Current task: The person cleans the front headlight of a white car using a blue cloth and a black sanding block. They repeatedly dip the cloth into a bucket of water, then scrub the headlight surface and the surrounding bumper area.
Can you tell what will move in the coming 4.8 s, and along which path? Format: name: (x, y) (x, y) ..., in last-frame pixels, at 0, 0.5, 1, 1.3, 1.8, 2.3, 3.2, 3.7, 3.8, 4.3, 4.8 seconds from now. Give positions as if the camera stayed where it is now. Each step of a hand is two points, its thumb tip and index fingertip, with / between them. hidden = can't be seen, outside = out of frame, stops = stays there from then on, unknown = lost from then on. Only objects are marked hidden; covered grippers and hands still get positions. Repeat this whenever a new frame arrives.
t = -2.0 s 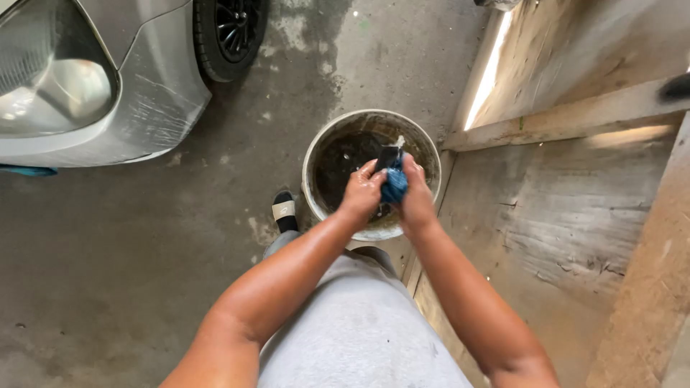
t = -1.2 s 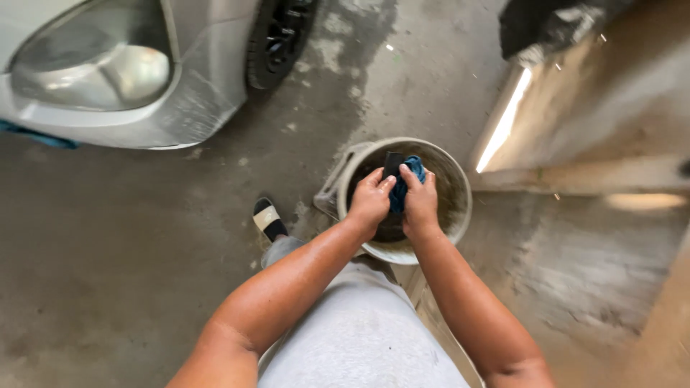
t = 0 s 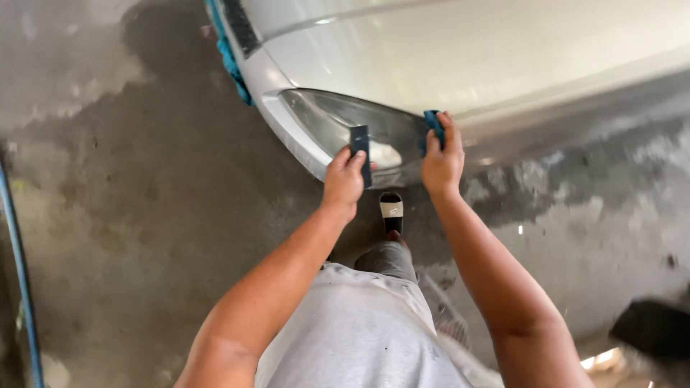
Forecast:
blue cloth: (434, 128) (343, 115) (390, 167) (288, 98) (344, 150) (306, 59) stops
black sanding block: (360, 154) (334, 147) (314, 171) (328, 184) (321, 190) (325, 124) (307, 116) (315, 116) (292, 99) (292, 101) (322, 119)
left hand: (363, 153)/(367, 148) (334, 145)/(336, 140) (312, 170)/(313, 163) (328, 187)/(324, 184) (331, 198)/(316, 192) (340, 120)/(320, 124) (326, 102)/(300, 116) (342, 105)/(311, 119) (314, 93)/(293, 106) (314, 85)/(291, 106) (342, 115)/(321, 118)
right hand: (435, 130)/(438, 116) (353, 138)/(335, 127) (410, 169)/(399, 166) (301, 112)/(290, 107) (359, 144)/(350, 149) (319, 71)/(308, 65) stops

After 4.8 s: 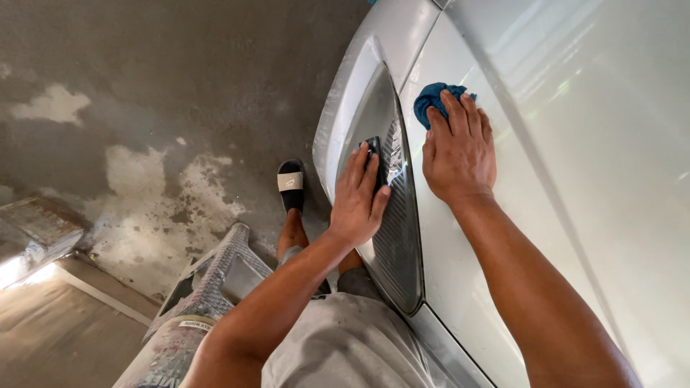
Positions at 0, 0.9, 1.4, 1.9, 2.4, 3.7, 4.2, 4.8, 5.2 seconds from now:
black sanding block: (371, 160) (381, 106) (377, 109) (371, 160) (363, 198) (370, 149) (366, 173) (376, 146) (372, 182)
left hand: (387, 188)/(373, 156) (401, 119)/(382, 93) (395, 116)/(377, 95) (390, 185)/(369, 152) (383, 226)/(363, 192) (400, 170)/(369, 137) (398, 204)/(367, 162) (411, 173)/(377, 133) (405, 228)/(377, 176)

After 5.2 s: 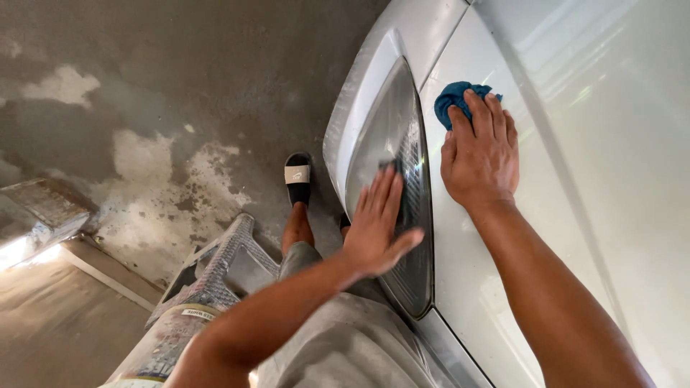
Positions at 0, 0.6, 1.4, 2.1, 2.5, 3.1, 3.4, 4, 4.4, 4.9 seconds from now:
black sanding block: (387, 181) (376, 193) (386, 181) (374, 183) (378, 116) (367, 136) (362, 152) (365, 140) (352, 187) (372, 184)
left hand: (419, 231)/(392, 175) (406, 233)/(382, 181) (380, 217)/(386, 187) (409, 225)/(371, 177) (411, 140)/(373, 107) (394, 165)/(362, 131) (386, 181)/(357, 145) (392, 166)/(360, 133) (372, 227)/(348, 182) (397, 231)/(369, 175)

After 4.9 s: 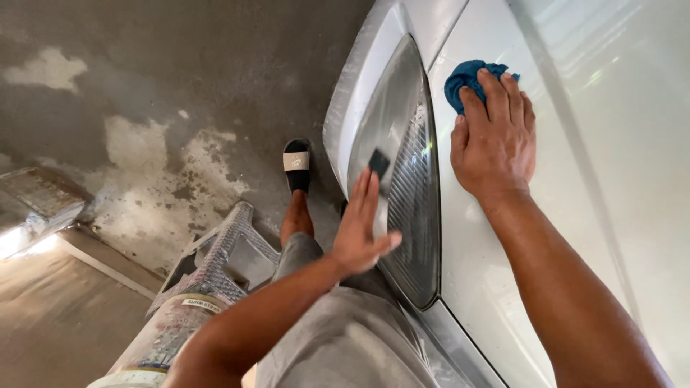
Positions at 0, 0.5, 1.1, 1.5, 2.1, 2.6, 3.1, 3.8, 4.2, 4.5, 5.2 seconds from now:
black sanding block: (374, 172) (380, 119) (389, 172) (398, 78) (395, 96) (400, 83) (390, 76) (395, 77) (395, 71) (399, 153) (404, 130)
left hand: (401, 222)/(370, 163) (417, 169)/(378, 112) (413, 236)/(383, 165) (430, 129)/(394, 75) (430, 151)/(390, 94) (434, 128)/(393, 78) (425, 97)/(383, 68) (436, 112)/(389, 69) (434, 84)/(389, 61) (436, 192)/(394, 140) (433, 169)/(395, 127)

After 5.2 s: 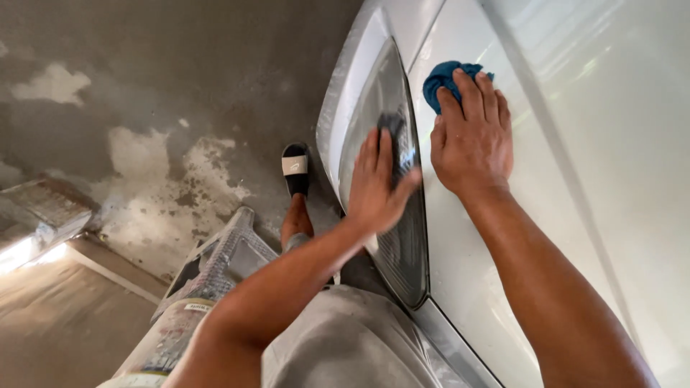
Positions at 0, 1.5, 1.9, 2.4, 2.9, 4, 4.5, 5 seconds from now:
blue cloth: (452, 85) (445, 86) (447, 85) (447, 84) (443, 85) (440, 88) (440, 89) (376, 53)
black sanding block: (387, 135) (386, 138) (382, 64) (386, 60) (379, 73) (369, 102) (358, 154) (341, 190)
left hand: (416, 172)/(379, 132) (424, 190)/(388, 135) (422, 74)/(381, 53) (419, 60)/(385, 49) (414, 85)/(378, 62) (403, 121)/(367, 88) (391, 192)/(359, 146) (344, 207)/(338, 181)
right hand: (434, 119)/(441, 90) (432, 123)/(434, 95) (435, 118)/(438, 89) (434, 119)/(437, 90) (432, 121)/(434, 91) (429, 123)/(431, 94) (429, 119)/(432, 90) (362, 89)/(367, 67)

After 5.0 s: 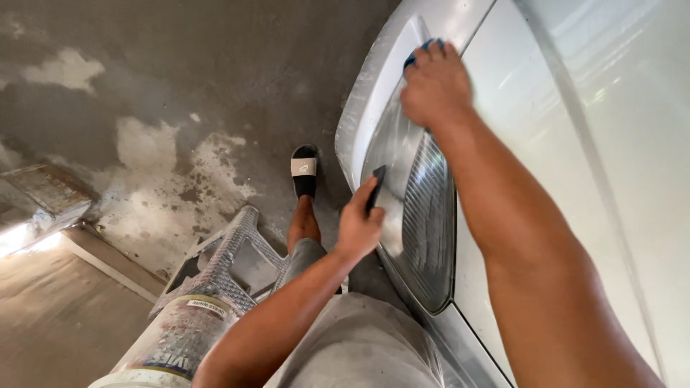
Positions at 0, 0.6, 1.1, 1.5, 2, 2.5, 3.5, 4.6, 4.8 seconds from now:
blue cloth: (425, 57) (417, 79) (393, 233) (530, 158) stops
black sanding block: (374, 189) (309, 202) (352, 173) (409, 179) (435, 129) (435, 115) (435, 123) (418, 202) (427, 120)
left hand: (375, 206)/(371, 179) (301, 209)/(309, 185) (348, 182)/(354, 161) (445, 224)/(413, 173) (479, 167)/(434, 119) (481, 141)/(431, 103) (484, 143)/(439, 105) (450, 251)/(421, 195) (464, 160)/(424, 113)
right hand: (407, 91)/(413, 70) (408, 104)/(413, 89) (414, 259)/(398, 234) (511, 186)/(527, 155) (511, 187)/(525, 157) stops

